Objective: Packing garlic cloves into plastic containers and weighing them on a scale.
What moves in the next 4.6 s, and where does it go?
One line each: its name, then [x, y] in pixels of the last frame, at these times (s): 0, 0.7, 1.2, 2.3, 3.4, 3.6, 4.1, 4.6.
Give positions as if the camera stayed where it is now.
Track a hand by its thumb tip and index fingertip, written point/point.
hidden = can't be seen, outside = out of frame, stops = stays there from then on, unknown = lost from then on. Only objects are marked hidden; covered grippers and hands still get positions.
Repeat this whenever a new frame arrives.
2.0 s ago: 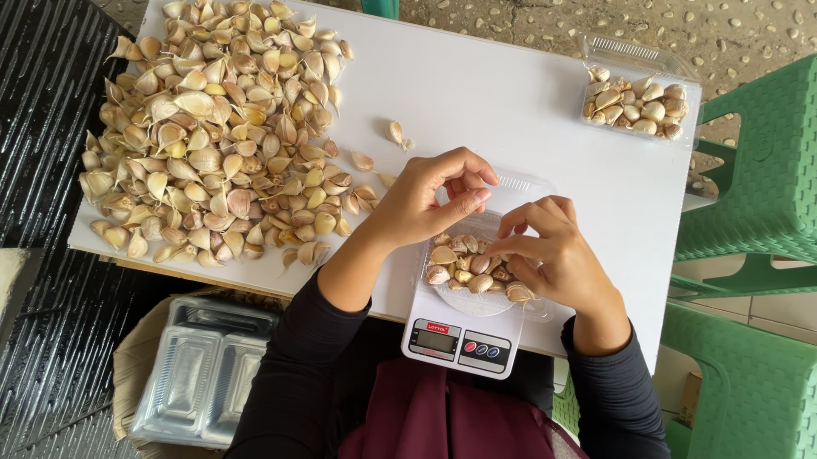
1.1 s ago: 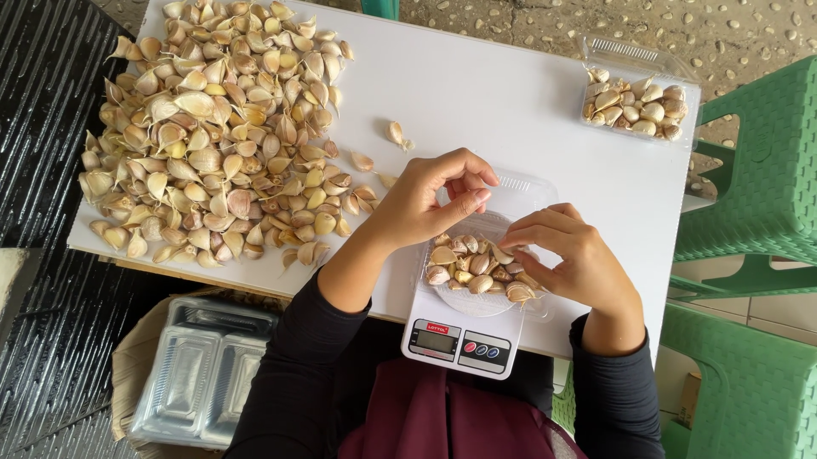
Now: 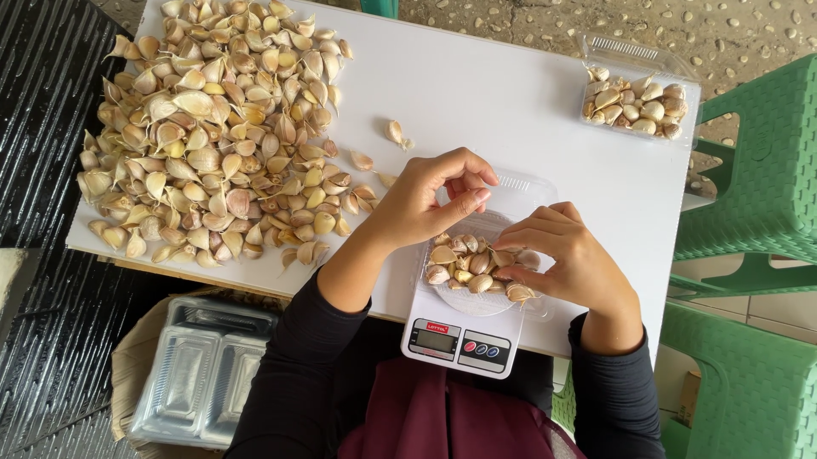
left hand: [486, 193]/[494, 187] [488, 194]/[494, 187] [485, 195]/[494, 187] [473, 175]/[477, 172] [465, 170]/[470, 167] stops
right hand: [500, 268]/[496, 250] [496, 255]/[495, 251] [492, 253]/[491, 248] [441, 258]/[436, 253] [446, 260]/[435, 255] [454, 266]/[440, 267] [456, 266]/[448, 268] [459, 264]/[453, 270]

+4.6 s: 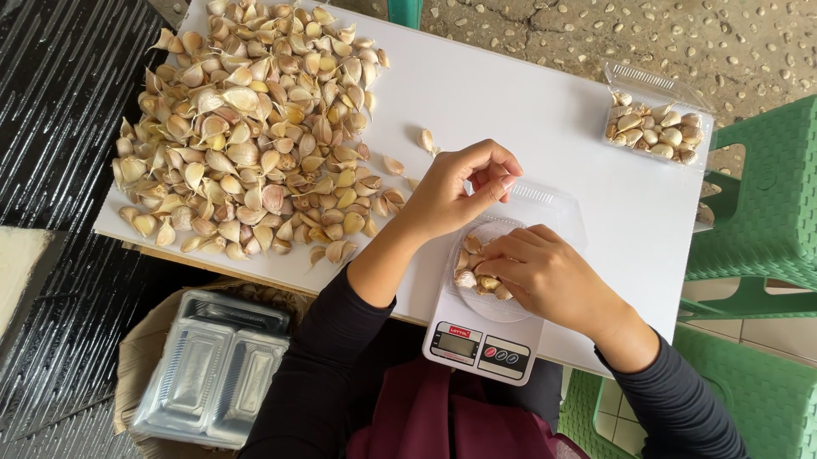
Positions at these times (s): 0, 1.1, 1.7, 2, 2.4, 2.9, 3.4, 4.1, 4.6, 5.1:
left hand: [511, 179]/[516, 176] [514, 190]/[520, 187] [506, 304]/[501, 302] [440, 274]/[444, 269] [330, 233]/[330, 218] [332, 233]/[333, 222] stops
right hand: [492, 270]/[486, 276] [557, 303]/[546, 300] [539, 309]/[541, 296] [494, 297]/[489, 275] [398, 232]/[370, 173] [365, 216]/[338, 188] [357, 188]/[348, 186] [375, 153]/[359, 149] [381, 180]/[395, 176] [368, 189]/[382, 175]

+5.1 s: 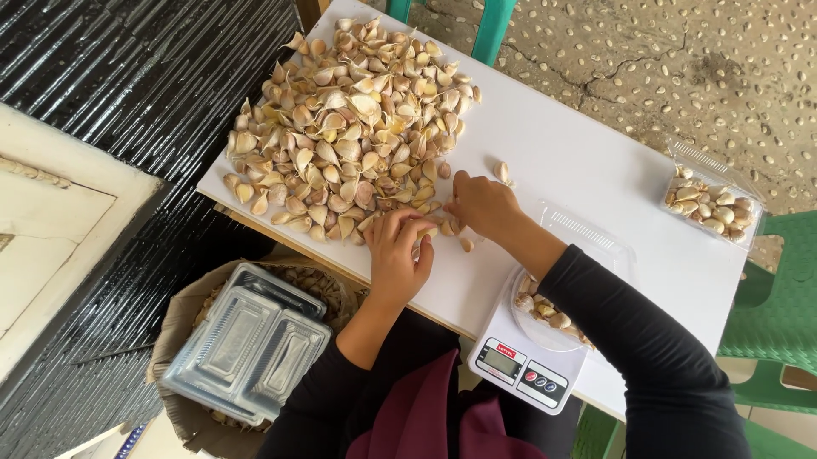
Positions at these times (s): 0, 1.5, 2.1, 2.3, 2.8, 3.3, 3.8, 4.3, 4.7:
left hand: [426, 238]/[431, 230] [574, 323]/[579, 322] [578, 327]/[579, 330] [578, 333]/[578, 332] [582, 344]/[583, 338] [540, 312]/[544, 310] [536, 312]/[542, 308] [544, 312]/[548, 303] [545, 316]/[547, 305]
right hand: [449, 205]/[463, 196] [595, 341]/[591, 327] [585, 333]/[589, 329] [600, 333]/[598, 321] [619, 331]/[614, 304] [602, 334]/[592, 317] [587, 321]/[567, 307] [570, 316]/[566, 312] [562, 317]/[564, 313]

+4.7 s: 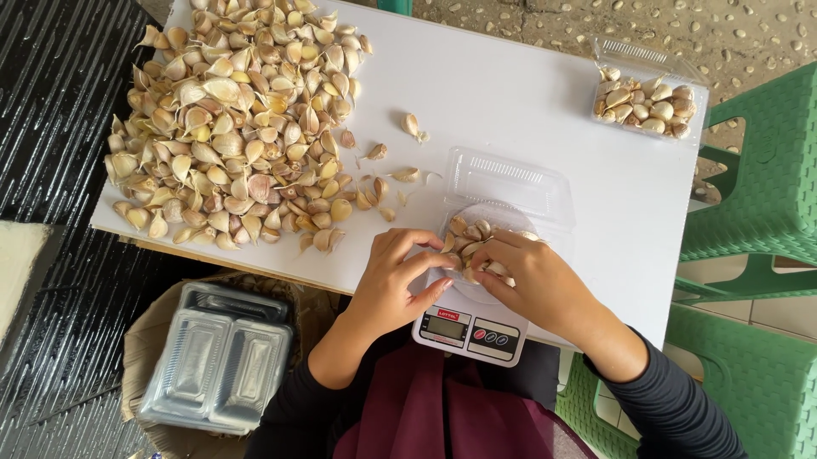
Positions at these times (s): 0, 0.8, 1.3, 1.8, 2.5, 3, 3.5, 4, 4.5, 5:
left hand: [451, 278]/[451, 265] [446, 273]/[448, 260] [453, 272]/[443, 253] [470, 273]/[440, 246] [438, 271]/[442, 260] [439, 273]/[441, 270] [439, 271]/[436, 262] [441, 267]/[438, 253] [431, 264]/[432, 249] [427, 264]/[429, 251]
right hand: [475, 273]/[478, 268] [471, 276]/[474, 269] [496, 255]/[483, 236] [464, 265]/[479, 251] [471, 263]/[471, 257] [472, 261]/[470, 255] [472, 261]/[476, 257] [465, 259]/[466, 259] [494, 247]/[487, 244] [466, 263]/[463, 262]

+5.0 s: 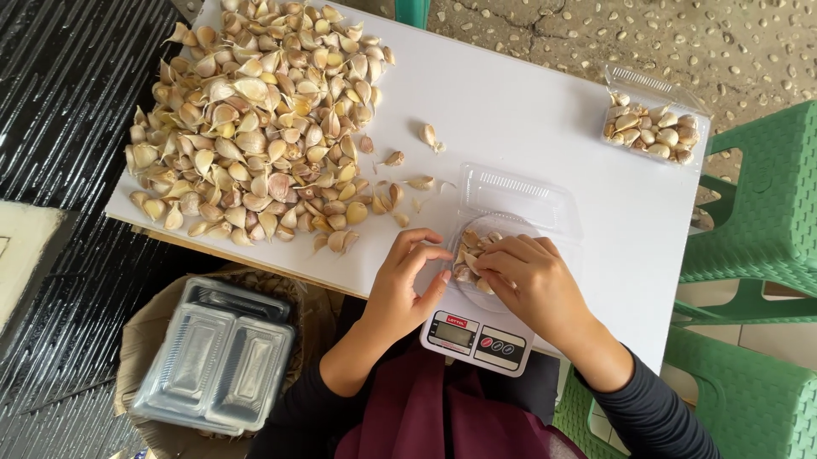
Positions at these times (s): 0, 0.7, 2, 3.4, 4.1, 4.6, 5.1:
left hand: [446, 269]/[450, 256] [350, 228]/[343, 206] [346, 233]/[346, 219] [466, 250]/[472, 241] [469, 252]/[472, 243] [476, 265]/[478, 256] [473, 266]/[475, 257]
right hand: [483, 270]/[481, 268] [384, 227]/[367, 176] [375, 194]/[371, 183] [481, 254]/[481, 246] [516, 256]/[513, 247] [509, 269]/[505, 262] [508, 274]/[499, 273]

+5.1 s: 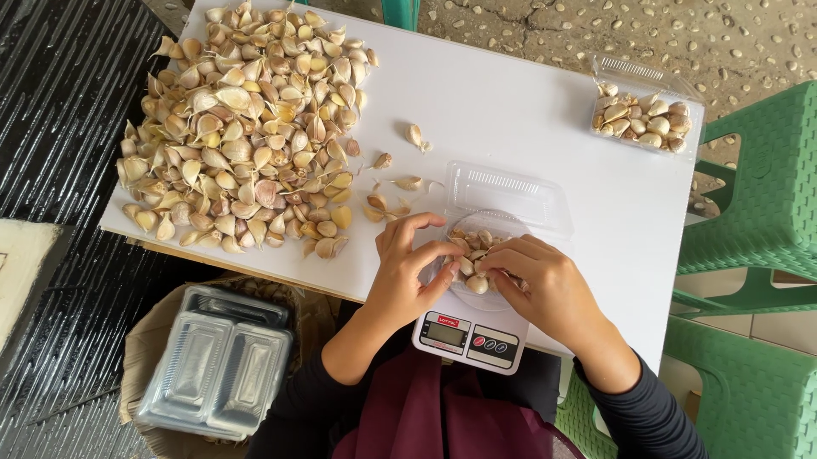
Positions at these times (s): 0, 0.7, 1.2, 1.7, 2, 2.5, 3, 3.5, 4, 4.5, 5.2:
clear plastic clamshell container of garlic: [497, 255] [497, 255] [497, 255] [497, 255] [498, 257] [499, 265] [496, 265] [498, 263] [580, 208] [682, 123] [745, 91]
left hand: [456, 264]/[458, 255] [454, 262]/[453, 239] [448, 253]/[437, 221] [437, 218]/[432, 183] [438, 217]/[430, 166] [453, 260]/[459, 265] [450, 267]/[433, 236] [444, 260]/[440, 269] [514, 195]/[513, 200] [621, 65]/[593, 73] outside/[651, 18]
right hand: [491, 271]/[482, 271] [494, 254]/[495, 243] [500, 263]/[501, 256] [585, 224]/[579, 202] [603, 240]/[600, 210] [567, 281]/[562, 273] [551, 286]/[558, 259] [557, 285]/[558, 270] [629, 230]/[654, 194] [742, 141]/[755, 116] [809, 96]/[807, 74]

